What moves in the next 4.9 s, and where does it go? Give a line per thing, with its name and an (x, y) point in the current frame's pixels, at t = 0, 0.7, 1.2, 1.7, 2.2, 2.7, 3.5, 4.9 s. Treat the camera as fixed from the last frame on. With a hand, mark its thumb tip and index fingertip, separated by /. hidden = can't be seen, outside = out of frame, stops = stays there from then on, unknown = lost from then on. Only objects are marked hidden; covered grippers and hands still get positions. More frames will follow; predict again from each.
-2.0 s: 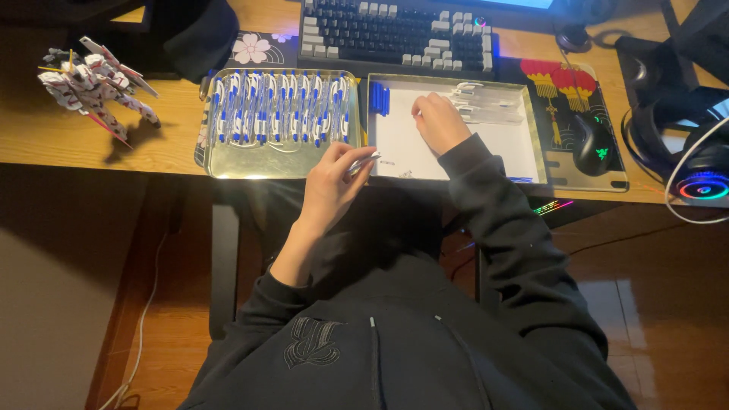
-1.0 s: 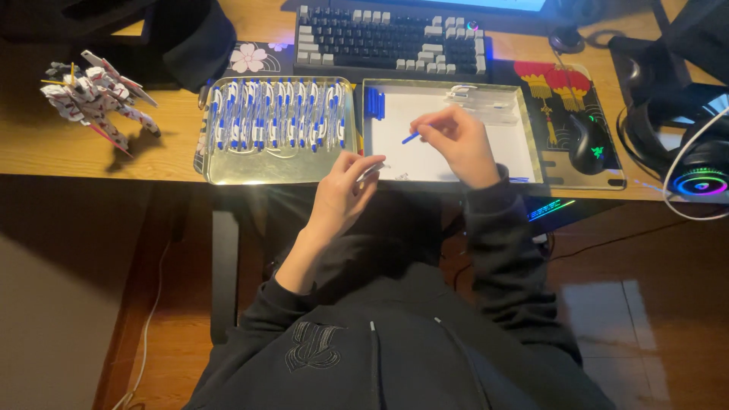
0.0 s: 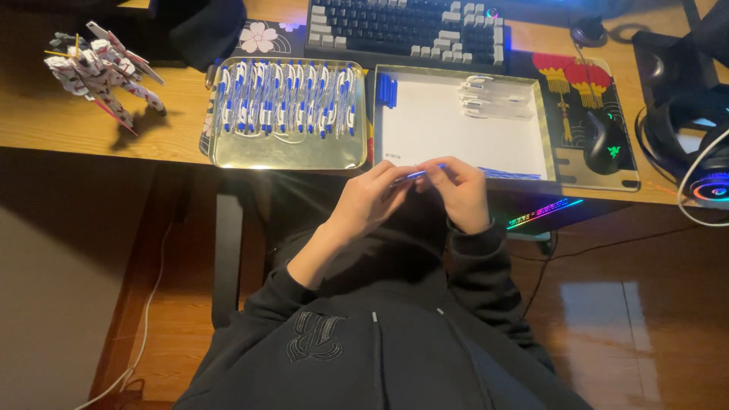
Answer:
clear pen barrel with white clip: (395, 181) (391, 179) (391, 181) (391, 181) (404, 183) (402, 189) (395, 175) (376, 155)
blue pen plunger: (427, 172) (426, 169) (420, 174) (413, 174) hidden hidden hidden (405, 145)
left hand: (408, 186)/(418, 173) (407, 181)/(412, 169) (409, 180)/(410, 175) (408, 179)/(412, 172) (407, 185)/(412, 187) (411, 191)/(416, 191) (404, 180)/(404, 173) (382, 160)/(380, 150)
right hand: (423, 164)/(419, 166) (419, 161)/(413, 163) (417, 168)/(414, 167) (413, 172)/(415, 168) (418, 187)/(422, 146) (430, 188)/(426, 138) (456, 170)/(442, 135) (437, 173)/(433, 141)

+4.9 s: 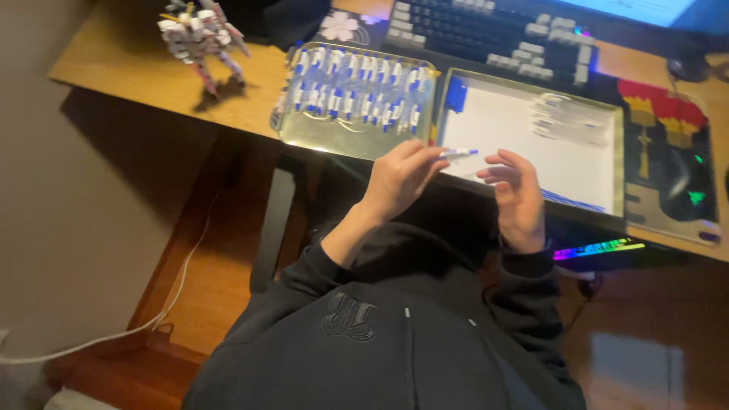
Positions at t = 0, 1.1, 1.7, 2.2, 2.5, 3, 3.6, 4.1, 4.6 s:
clear pen barrel with white clip: (440, 156) (312, 105) (327, 97) hidden hidden hidden hidden hidden hidden
blue pen plunger: (472, 151) (303, 116) hidden hidden hidden hidden hidden hidden hidden
clear pen barrel with white clip: (567, 137) (567, 137) (567, 137) (567, 137) (567, 137) (567, 137) (569, 140) (571, 149) (460, 165)
left hand: (444, 163)/(445, 153) (332, 91)/(329, 82) (335, 98)/(338, 76) (345, 97)/(359, 76) (354, 94)/(357, 85) (408, 141)/(422, 121) (438, 164)/(453, 152) (432, 156)/(446, 146) (446, 162)/(454, 156)
right hand: (500, 185)/(501, 152) (491, 178)/(496, 155) (493, 175)/(490, 162) (488, 177)/(488, 164) (498, 176)/(495, 161) (557, 156)/(564, 140) (557, 152)/(567, 141) (554, 144)/(561, 141) (462, 167)/(455, 161)

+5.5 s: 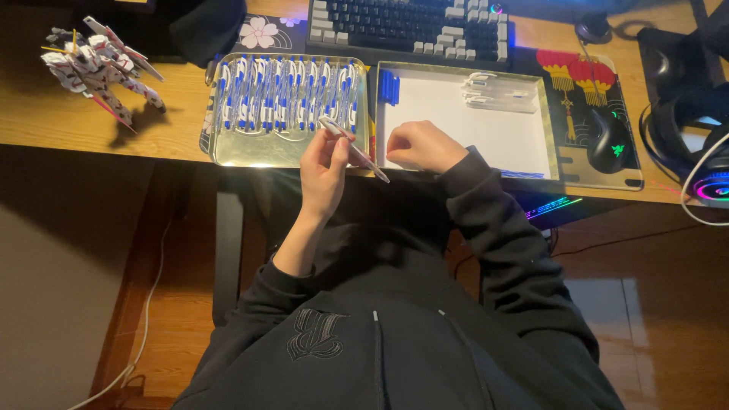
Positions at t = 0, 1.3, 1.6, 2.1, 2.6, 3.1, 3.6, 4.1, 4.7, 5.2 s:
clear pen barrel with white clip: (354, 149) (347, 154) (345, 154) (360, 143) (382, 159) (381, 155) (407, 156) (400, 164) (382, 157) (379, 158)
small metal spring: hidden hidden hidden (410, 133) (400, 168) (390, 162) (417, 150) hidden hidden hidden
left hand: (346, 139)/(354, 138) (341, 137)/(352, 131) (342, 136)/(352, 130) (371, 149)/(371, 141) (391, 166)/(387, 161) (388, 161)/(387, 166) (394, 166)/(391, 158) (395, 169)/(394, 160) (388, 162)/(385, 153) (387, 162)/(383, 154)
right hand: (386, 157)/(390, 152) (391, 171)/(391, 164) (392, 166)/(396, 160) (413, 137)/(417, 126) (398, 169)/(402, 157) (394, 162)/(390, 152) (421, 147)/(421, 140) (418, 154)/(414, 145) (501, 163)/(499, 154) (508, 175)/(510, 171)

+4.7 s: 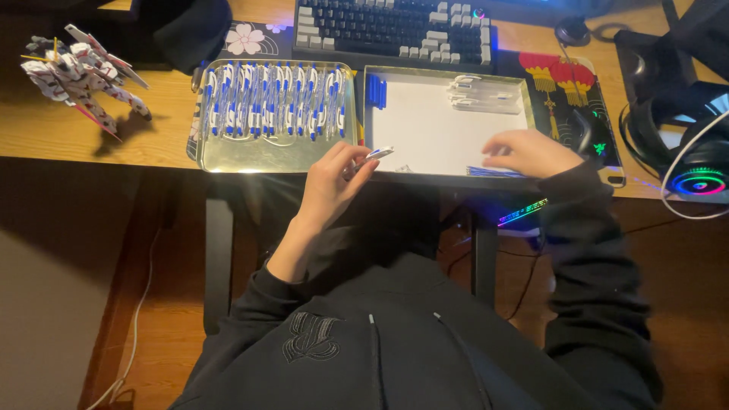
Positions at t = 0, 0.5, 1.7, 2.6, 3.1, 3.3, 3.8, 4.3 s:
clear pen barrel with white clip: (368, 158) (365, 159) (366, 160) (363, 161) (364, 165) (364, 167) (364, 176) (362, 176)
thin blue ink refill: hidden (495, 174) (467, 140) (467, 131) (480, 124) (481, 124) (439, 148) (426, 154)
left hand: (376, 165)/(373, 156) (375, 165)/(371, 157) (374, 168)/(373, 156) (372, 166)/(381, 145) (375, 170)/(386, 153) (375, 172)/(385, 156) (386, 177)/(392, 167) (386, 175)/(386, 169)
right hand: (487, 163)/(485, 155) (495, 175)/(496, 171) (471, 143)/(460, 139) (467, 129)/(459, 126) (480, 122)/(491, 110) (478, 120)/(483, 109) (440, 144)/(440, 141) (429, 150)/(428, 148)

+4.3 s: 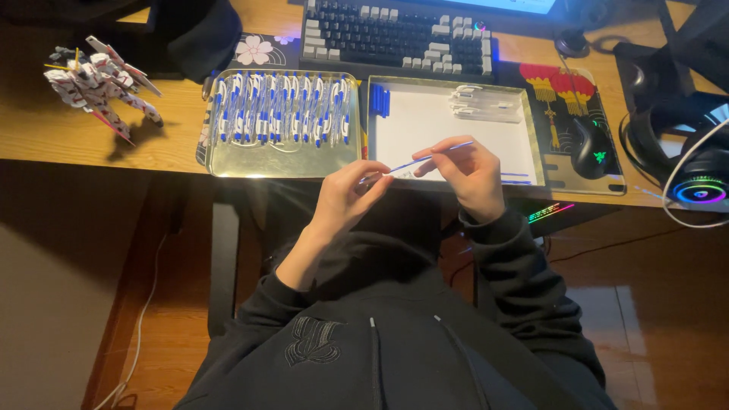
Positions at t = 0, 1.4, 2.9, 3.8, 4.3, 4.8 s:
clear pen barrel with white clip: (367, 180) (343, 163) (374, 188) stops
blue pen plunger: hidden (390, 104) (412, 175) (409, 179) stops
left hand: (390, 180)/(390, 173) (359, 162)/(355, 150) (397, 186)/(400, 177) stops
right hand: (431, 155)/(431, 153) (396, 119)/(394, 116) (417, 173)/(424, 162) (414, 178)/(419, 168) (415, 184)/(420, 177) (413, 182)/(413, 176)

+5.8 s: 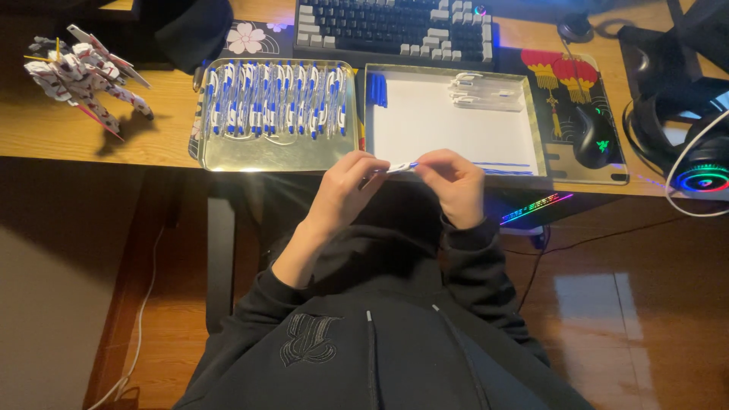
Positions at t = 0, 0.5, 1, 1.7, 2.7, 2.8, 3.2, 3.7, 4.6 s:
clear pen barrel with white clip: (383, 171) (386, 185) (379, 172) (369, 161) hidden hidden hidden hidden hidden
clear pen barrel with white clip: (486, 105) (486, 105) (486, 105) (486, 105) (486, 105) (486, 105) (486, 105) (485, 115) (350, 165)
left hand: (385, 173)/(392, 166) (405, 185)/(407, 186) (395, 175)/(393, 172) (371, 166)/(375, 159) (267, 78)/(268, 82) (288, 96)/(288, 95) (345, 144)/(350, 137) (366, 154)/(370, 150) (340, 143)/(354, 151)
right hand: (413, 166)/(419, 162) (420, 202)/(432, 127) (465, 174)/(467, 119) (429, 182)/(440, 121) (463, 140)/(457, 125) (469, 127)/(464, 118) (478, 123)/(483, 105) (479, 123)/(483, 119) (406, 159)/(403, 149)

